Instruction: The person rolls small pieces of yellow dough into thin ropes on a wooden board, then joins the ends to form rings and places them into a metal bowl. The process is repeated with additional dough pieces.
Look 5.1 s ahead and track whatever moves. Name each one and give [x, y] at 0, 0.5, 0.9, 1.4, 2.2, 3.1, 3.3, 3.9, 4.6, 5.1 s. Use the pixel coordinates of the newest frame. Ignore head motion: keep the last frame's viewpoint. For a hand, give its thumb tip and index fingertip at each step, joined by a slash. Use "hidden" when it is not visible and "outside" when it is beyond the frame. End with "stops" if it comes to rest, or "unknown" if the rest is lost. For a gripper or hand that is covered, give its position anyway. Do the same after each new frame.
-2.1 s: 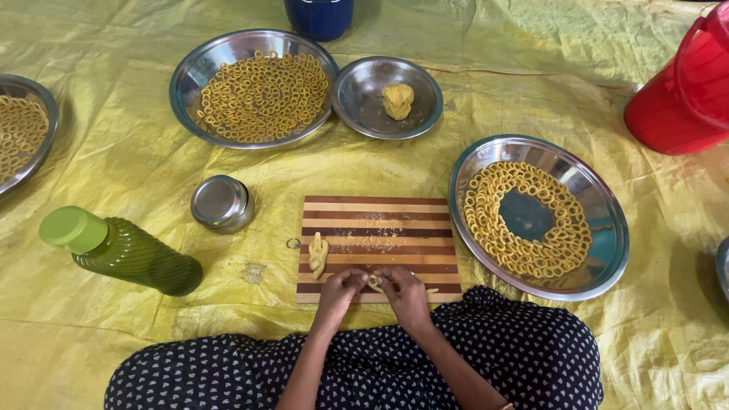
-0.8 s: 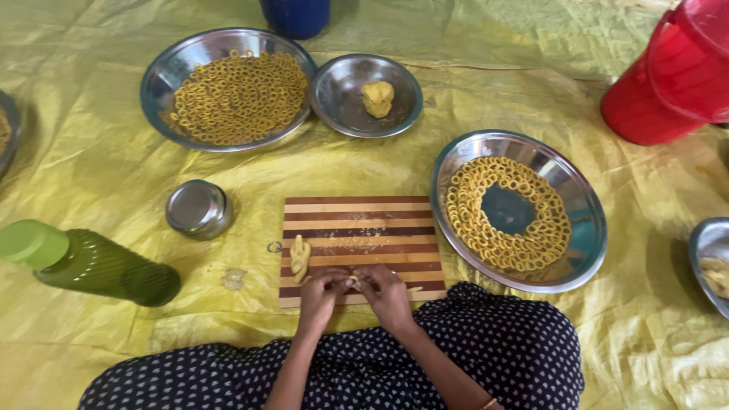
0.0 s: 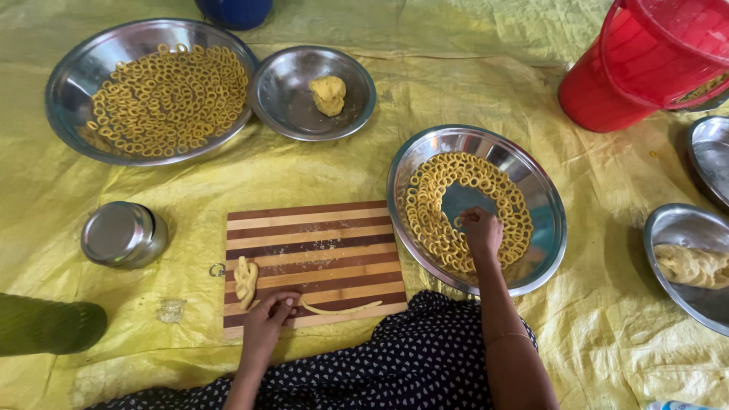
thin yellow dough rope: [339, 311] [339, 311] [339, 311] [342, 313] [326, 299] [337, 285] [340, 301] [339, 279] [338, 276] [350, 310]
left hand: [291, 300]/[297, 296] [289, 303]/[296, 299] [289, 303]/[296, 299] [297, 305]/[300, 296] [283, 312]/[294, 301] [337, 237]/[305, 212] [346, 267]/[312, 240] [333, 237]/[300, 216] [338, 231]/[306, 207] [361, 292]/[328, 266]
right hand: [463, 216]/[464, 211] [458, 215]/[455, 210] [459, 214]/[455, 205] [387, 272]/[380, 269] [362, 295]/[357, 289] [355, 292]/[358, 288] [357, 307]/[362, 290] [369, 269]/[369, 258] [384, 271]/[374, 264] [385, 268]/[376, 265]

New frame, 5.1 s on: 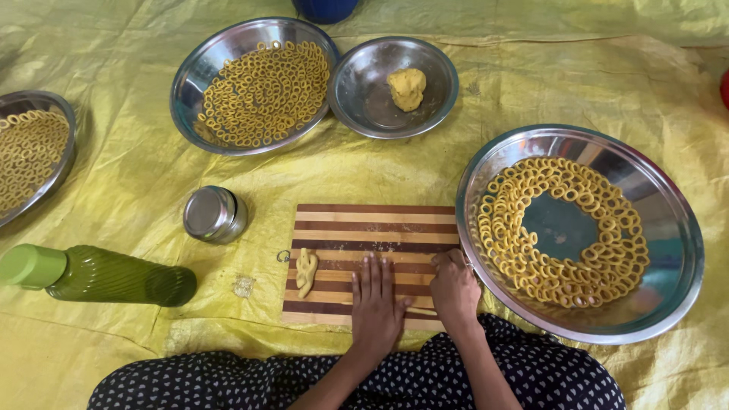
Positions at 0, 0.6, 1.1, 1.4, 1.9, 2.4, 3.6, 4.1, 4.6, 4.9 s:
thin yellow dough rope: [401, 307] [392, 281] [391, 291] [392, 272] [393, 299] [393, 290] [396, 303] [397, 292] [390, 308] [390, 278]
left hand: [411, 292]/[382, 258] [412, 246]/[382, 215] [413, 257]/[381, 228] [411, 226]/[377, 200] [422, 271]/[386, 237] [421, 263]/[393, 230] [431, 279]/[397, 245] [427, 255]/[393, 226] [389, 278]/[356, 248] [387, 226]/[353, 202]

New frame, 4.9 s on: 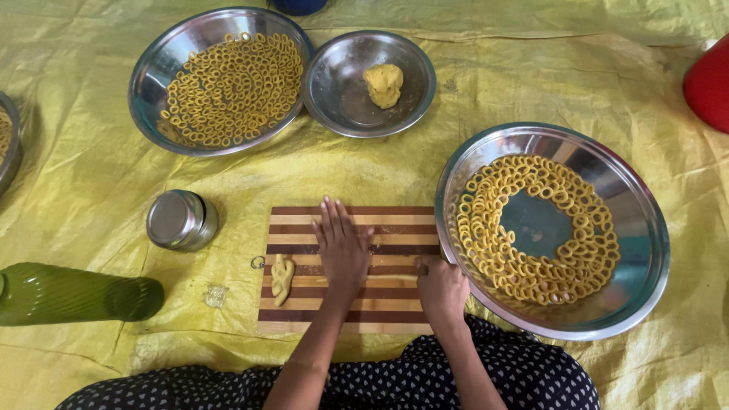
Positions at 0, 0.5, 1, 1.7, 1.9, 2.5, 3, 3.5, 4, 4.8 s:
thin yellow dough rope: [376, 277] [380, 306] [375, 275] [382, 308] [380, 277] [386, 303] [383, 269] [382, 302] [364, 306] [366, 298]
left hand: [372, 224]/[336, 199] [376, 279]/[347, 248] [357, 218]/[323, 196] [395, 289]/[365, 253] [385, 232]/[351, 206] [404, 289]/[374, 252] [407, 220]/[376, 194] [409, 291]/[380, 255] [307, 320]/[319, 310] [353, 324]/[359, 317]
right hand: [422, 266]/[420, 263] [423, 266]/[420, 262] [422, 265]/[421, 265] [424, 268]/[419, 264] [423, 269]/[420, 265] [424, 268]/[420, 266] [421, 267]/[421, 265] [424, 268]/[421, 264] [358, 304]/[354, 296] [375, 300]/[374, 294]

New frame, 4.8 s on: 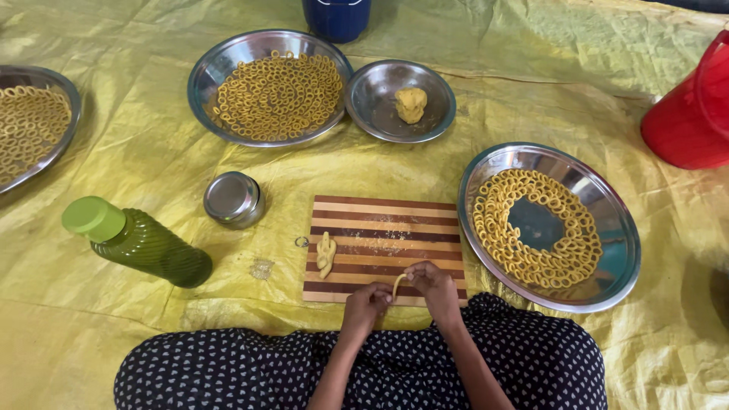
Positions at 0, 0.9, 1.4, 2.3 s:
left hand: [389, 300]/[393, 295] [374, 284]/[376, 280] stops
right hand: [410, 278]/[408, 273] [388, 288]/[387, 282] [387, 285]/[387, 281] [394, 277]/[391, 273]

